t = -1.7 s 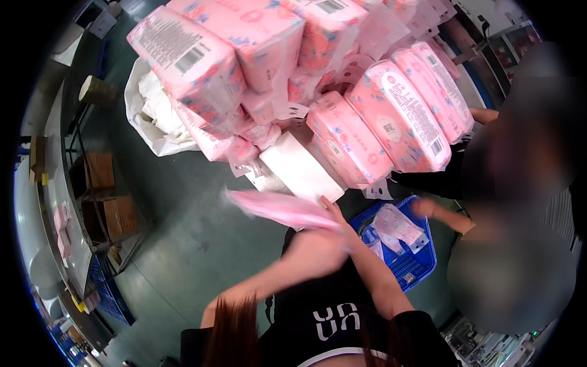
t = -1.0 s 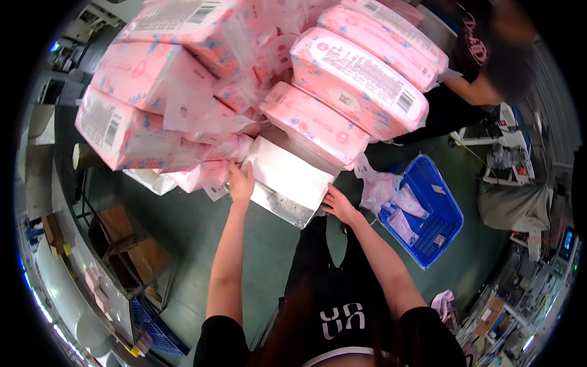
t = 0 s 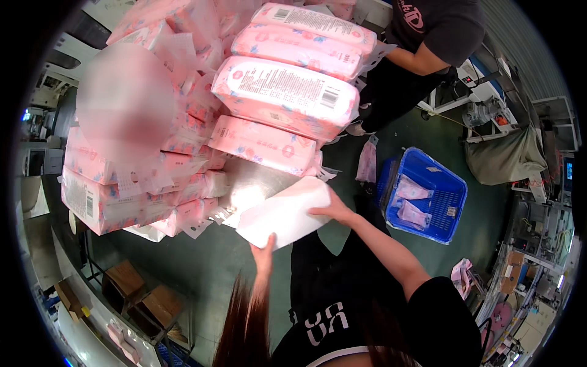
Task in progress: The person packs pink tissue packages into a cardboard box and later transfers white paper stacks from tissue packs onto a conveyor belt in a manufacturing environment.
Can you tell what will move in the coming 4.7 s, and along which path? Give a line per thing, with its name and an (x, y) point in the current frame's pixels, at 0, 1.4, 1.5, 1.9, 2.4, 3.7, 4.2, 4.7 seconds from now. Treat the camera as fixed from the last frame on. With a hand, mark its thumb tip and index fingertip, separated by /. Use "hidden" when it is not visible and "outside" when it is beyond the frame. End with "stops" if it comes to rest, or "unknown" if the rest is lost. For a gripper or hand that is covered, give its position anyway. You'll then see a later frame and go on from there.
white paper stack: (284, 213) (515, 61) (490, 34) (459, 27) (475, 47) hidden hidden hidden
pink tissue pack: (284, 96) hidden hidden hidden hidden (274, 100) (360, 253) (362, 271)
left hand: (274, 234)/(257, 226) (496, 41)/(489, 37) (474, 17)/(467, 18) (459, 18)/(446, 17) (473, 36)/(461, 34) (336, 115)/(331, 112) (355, 297)/(342, 312) (366, 279)/(365, 288)
right hand: (312, 211)/(316, 184) (520, 75)/(536, 86) (500, 45)/(513, 53) (470, 34)/(471, 47) (488, 64)/(489, 62) (442, 192)/(438, 178) (382, 251)/(373, 216) (382, 267)/(328, 261)

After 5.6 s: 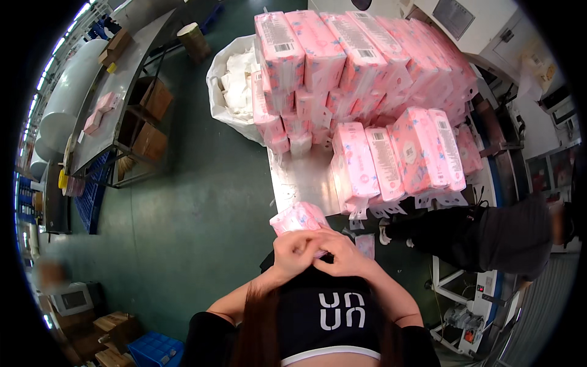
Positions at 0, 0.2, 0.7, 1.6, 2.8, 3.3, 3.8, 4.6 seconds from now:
pink tissue pack: (301, 227) (299, 230) (294, 221) (304, 201) (330, 136) (349, 134) (349, 134) (343, 138)
pink tissue pack wrapper: (355, 163) (355, 163) (355, 163) (355, 163) (359, 175) (365, 183) (361, 182) (302, 218)
left hand: (311, 234)/(310, 227) (233, 176)/(231, 178) (261, 188)/(270, 196) (278, 224)/(291, 178) (319, 153)/(326, 129) (335, 148)/(344, 125) (346, 150)/(320, 122) (297, 220)/(291, 217)
right hand: (313, 259)/(313, 251) (305, 258)/(316, 260) (296, 249)/(306, 252) (302, 203)/(319, 207) (350, 177)/(366, 154) (355, 189)/(374, 166) (350, 191)/(372, 167) (319, 233)/(317, 191)

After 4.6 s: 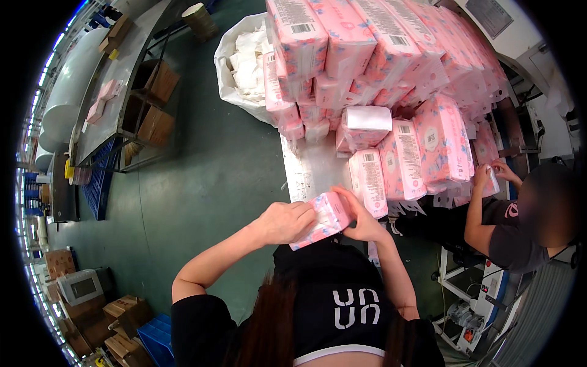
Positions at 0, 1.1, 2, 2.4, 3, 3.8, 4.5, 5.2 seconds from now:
pink tissue pack wrapper: (321, 220) (316, 211) (293, 220) (288, 204) (311, 182) (324, 199) (269, 218) hidden
left hand: (315, 221)/(309, 219) (321, 223)/(312, 217) (277, 194)/(273, 204) (238, 175)/(244, 190) (297, 226)/(288, 196) (329, 236)/(327, 248) (240, 197)/(239, 195) (365, 132)/(362, 109)
right hand: (338, 234)/(337, 189) (318, 243)/(321, 238) (303, 238)/(316, 242) (309, 205)/(319, 215) (339, 153)/(332, 157) (324, 201)/(326, 200) (320, 204)/(317, 204) (319, 201)/(313, 202)

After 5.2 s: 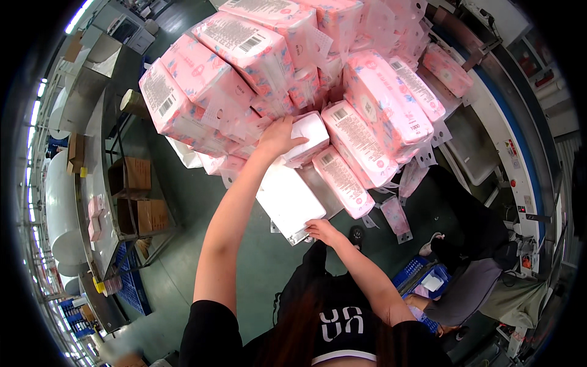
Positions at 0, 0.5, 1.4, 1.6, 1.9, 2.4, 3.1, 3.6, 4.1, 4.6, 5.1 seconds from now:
white paper stack: (289, 196) (289, 196) (289, 196) (289, 196) (289, 196) (289, 196) (291, 197) (287, 203) (281, 196) (309, 228) (464, 320)
small bunch of white tissues: (307, 129) (305, 128) (308, 125) (271, 154) (258, 205) (288, 244) hidden hidden hidden hidden hidden
left hand: (305, 139)/(292, 118) (306, 141)/(292, 117) (311, 140)/(295, 115) (243, 166)/(259, 145) (240, 195)/(267, 169) (284, 245)/(277, 226) (281, 190)/(272, 178) (267, 181)/(256, 175) (263, 218)/(254, 196) (267, 232)/(262, 211) (432, 280)/(447, 255)
right hand: (307, 222)/(304, 224) (307, 220)/(303, 222) (306, 219)/(305, 221) (306, 219)/(304, 221) (308, 218)/(306, 221) (315, 216)/(313, 226) (319, 231)/(315, 225) (314, 216)/(322, 212) (320, 226)/(333, 203) (333, 249)/(355, 221) (418, 321)/(428, 317)

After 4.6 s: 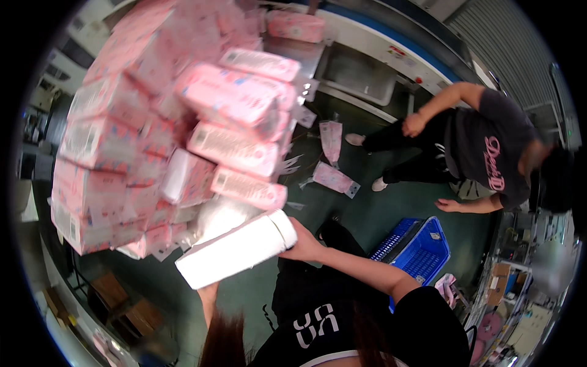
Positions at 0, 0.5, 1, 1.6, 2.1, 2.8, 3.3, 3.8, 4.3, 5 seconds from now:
white paper stack: (237, 249) (455, 233) (529, 185) (470, 39) (477, 49) (542, 87) hidden hidden hidden hidden
pink tissue pack wrapper: (234, 98) (234, 98) (234, 98) (234, 98) (234, 98) (234, 98) (234, 98) (234, 98) (234, 98) (250, 191)
left hand: (223, 270)/(207, 255) (393, 218)/(391, 188) (496, 175)/(504, 154) (433, 21)/(422, 23) (450, 40)/(448, 39) (456, 133)/(455, 132) (410, 186)/(407, 182) (280, 187)/(244, 190) (267, 182)/(235, 182) (295, 252)/(279, 251)
right hand: (280, 251)/(283, 215) (412, 257)/(418, 248) (492, 231)/(500, 232) (466, 52)/(474, 58) (459, 58)/(460, 68) (558, 135)/(562, 123) (560, 189)/(567, 187) (533, 183)/(511, 224) (310, 208)/(304, 202) (275, 156)/(266, 167)

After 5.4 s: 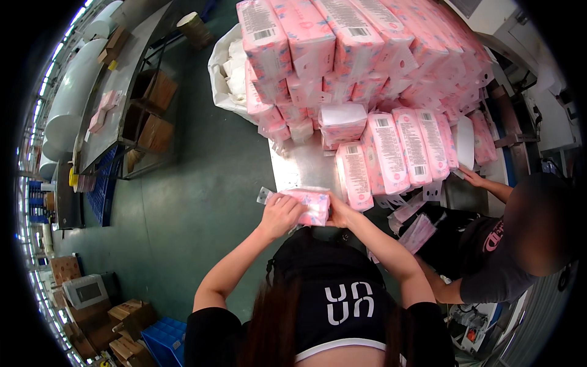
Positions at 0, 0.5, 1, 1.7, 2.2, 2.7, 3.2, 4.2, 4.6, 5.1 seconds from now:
pink tissue pack wrapper: (306, 206) (319, 202) (313, 207) (321, 227) (317, 225) (317, 221) (302, 205) (310, 179) (250, 239) (263, 229)
left hand: (300, 212)/(299, 208) (309, 194)/(313, 199) (300, 196)/(300, 198) (237, 181)/(235, 170) (304, 218)/(300, 211) (307, 230)/(291, 235) (245, 176)/(249, 168) (313, 218)/(316, 229) (191, 260)/(200, 267) (335, 119)/(336, 111)
right hand: (323, 191)/(311, 201) (321, 205)/(331, 184) (319, 222)/(322, 218) (325, 247)/(341, 251) (317, 247)/(330, 249) (320, 232)/(329, 236) (335, 182)/(335, 187) (308, 203)/(312, 203) (310, 202)/(310, 201) (304, 204)/(300, 205)

